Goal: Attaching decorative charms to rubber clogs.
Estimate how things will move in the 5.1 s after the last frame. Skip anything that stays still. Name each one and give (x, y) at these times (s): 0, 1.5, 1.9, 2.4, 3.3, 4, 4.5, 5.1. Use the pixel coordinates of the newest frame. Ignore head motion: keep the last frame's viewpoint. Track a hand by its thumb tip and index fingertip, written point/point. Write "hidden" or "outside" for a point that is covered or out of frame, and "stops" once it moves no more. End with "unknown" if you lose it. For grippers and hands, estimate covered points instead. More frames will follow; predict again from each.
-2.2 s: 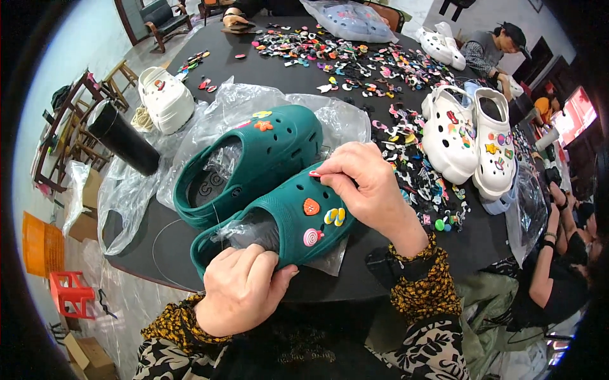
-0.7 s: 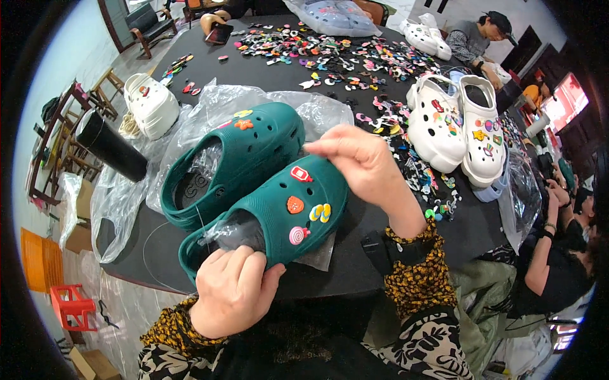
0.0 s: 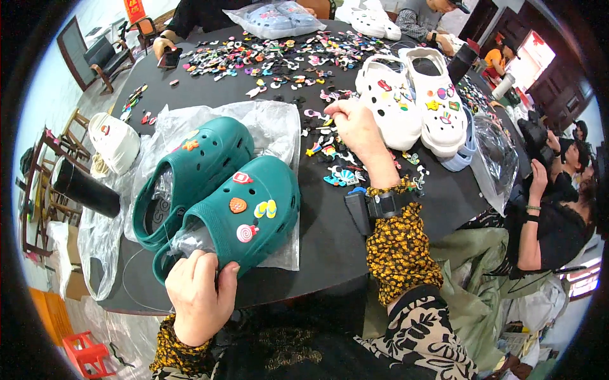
pink charm: hidden hidden hidden (310, 116) (320, 107) (327, 101) (328, 103) (328, 119)
right hand: (337, 112)/(329, 108) (323, 127)/(312, 116) (321, 121)/(313, 109) (313, 116)/(311, 114) (327, 117)/(327, 110) (329, 115)/(329, 106) (331, 112)/(332, 105) (330, 122)/(325, 112)

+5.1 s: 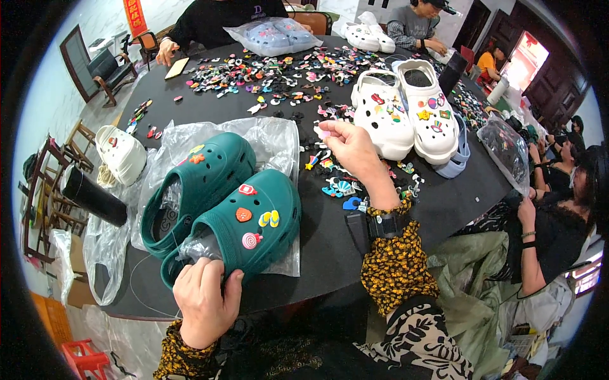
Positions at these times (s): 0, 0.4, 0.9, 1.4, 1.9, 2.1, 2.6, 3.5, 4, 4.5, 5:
pink charm: (323, 133) (320, 136) (317, 140) (314, 145) (296, 148) (306, 139) hidden hidden hidden hidden hidden
left hand: (235, 273)/(222, 274) (236, 284)/(222, 272) (184, 194)/(182, 202) (194, 185)/(186, 200) (191, 185)/(180, 201) (190, 183)/(181, 200) (168, 163)/(171, 174) (175, 239)/(173, 212) (179, 246)/(171, 222) stops
right hand: (325, 135)/(319, 126) (321, 138)/(319, 139) (319, 133)/(319, 138) (315, 127)/(313, 135) (300, 147)/(296, 143) (311, 138)/(306, 133) (336, 132)/(333, 127) (328, 154)/(328, 150) (334, 149)/(328, 147) (317, 167)/(315, 161) (324, 151)/(321, 150)

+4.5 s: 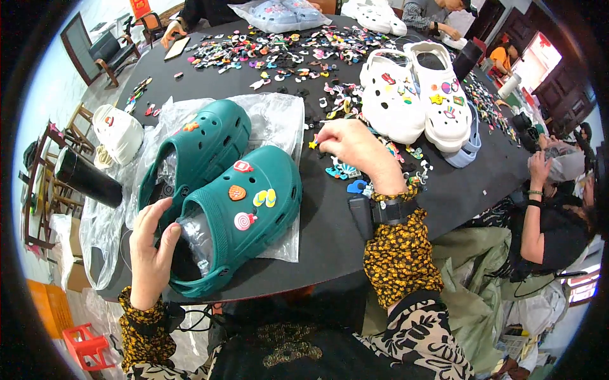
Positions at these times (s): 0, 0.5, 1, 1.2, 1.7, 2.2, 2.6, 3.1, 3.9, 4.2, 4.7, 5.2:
teal rubber clog: (192, 157) (192, 157) (192, 157) (192, 157) (192, 157) (192, 157) (192, 157) (192, 157) (192, 157) (192, 157) (194, 159) (178, 184)
pink swirl lollipop charm: hidden hidden hidden hidden hidden hidden hidden (339, 144) (343, 135) (341, 127) (306, 125) (180, 129)
left hand: (175, 226)/(167, 202) (175, 226)/(167, 202) (175, 227)/(170, 208) (174, 226)/(171, 208) (174, 226)/(170, 208) (173, 226)/(170, 209) (174, 227)/(171, 210) (174, 228)/(170, 212) (178, 225)/(169, 203) (179, 181)/(171, 165) (203, 160)/(185, 165) (171, 146)/(174, 155)
right hand: (323, 146)/(321, 140) (331, 129)/(328, 128) (343, 111)/(336, 116) (342, 120)/(337, 123) (339, 164)/(343, 157) (343, 162)/(346, 155) (344, 147)/(347, 146) (345, 135)/(339, 133) (345, 133)/(350, 131) (343, 122)/(346, 116) (309, 118)/(303, 115) (180, 129)/(182, 122)

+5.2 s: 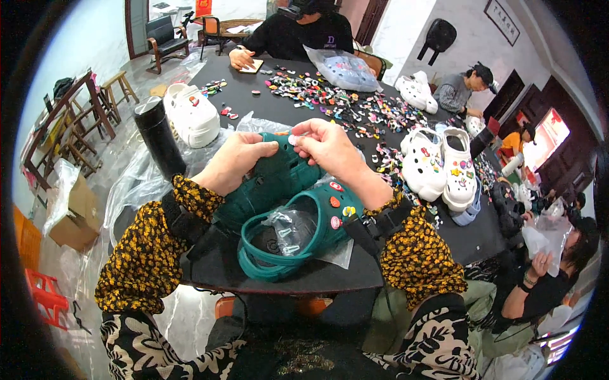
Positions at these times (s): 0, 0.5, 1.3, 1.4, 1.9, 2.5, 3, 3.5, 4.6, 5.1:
teal rubber clog: (268, 180) (261, 180) (258, 186) (257, 187) (264, 190) (268, 172) (282, 167) (281, 173) (281, 173) (275, 179)
pink swirl lollipop charm: (294, 140) (266, 134) (260, 143) (261, 144) (275, 154) (309, 170) stops
left hand: (273, 149)/(271, 157) (265, 141)/(267, 146) (265, 141)/(266, 148) (266, 141)/(268, 147) (278, 156)/(278, 163) (264, 155)/(257, 166) (277, 203)/(262, 202) (275, 207)/(272, 201) (248, 220)/(247, 210) (216, 194)/(219, 183)
right hand: (293, 139)/(290, 135) (287, 135)/(288, 129) (284, 154)/(276, 144) (284, 154)/(277, 145) (296, 167)/(288, 156) (337, 162)/(326, 151) (364, 189)/(356, 179) (365, 198)/(359, 189) (353, 224)/(346, 211) (295, 241)/(284, 223)

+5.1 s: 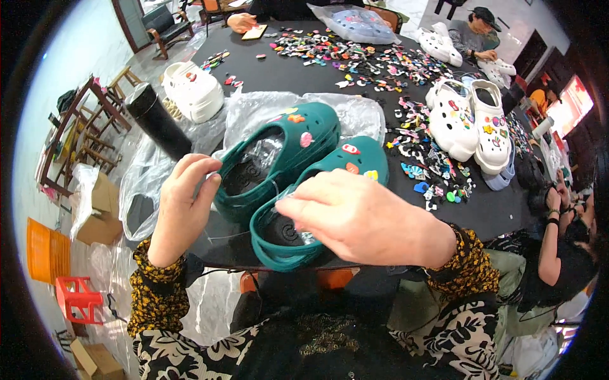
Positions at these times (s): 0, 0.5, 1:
teal rubber clog: (328, 190) (338, 189) (362, 187)
teal rubber clog: (276, 157) (268, 164) (296, 167)
left hand: (216, 180)/(217, 167) (235, 208)/(236, 195) (256, 237)/(259, 216)
right hand: (306, 229)/(291, 209) (284, 230)/(260, 202) (297, 246)/(300, 228)

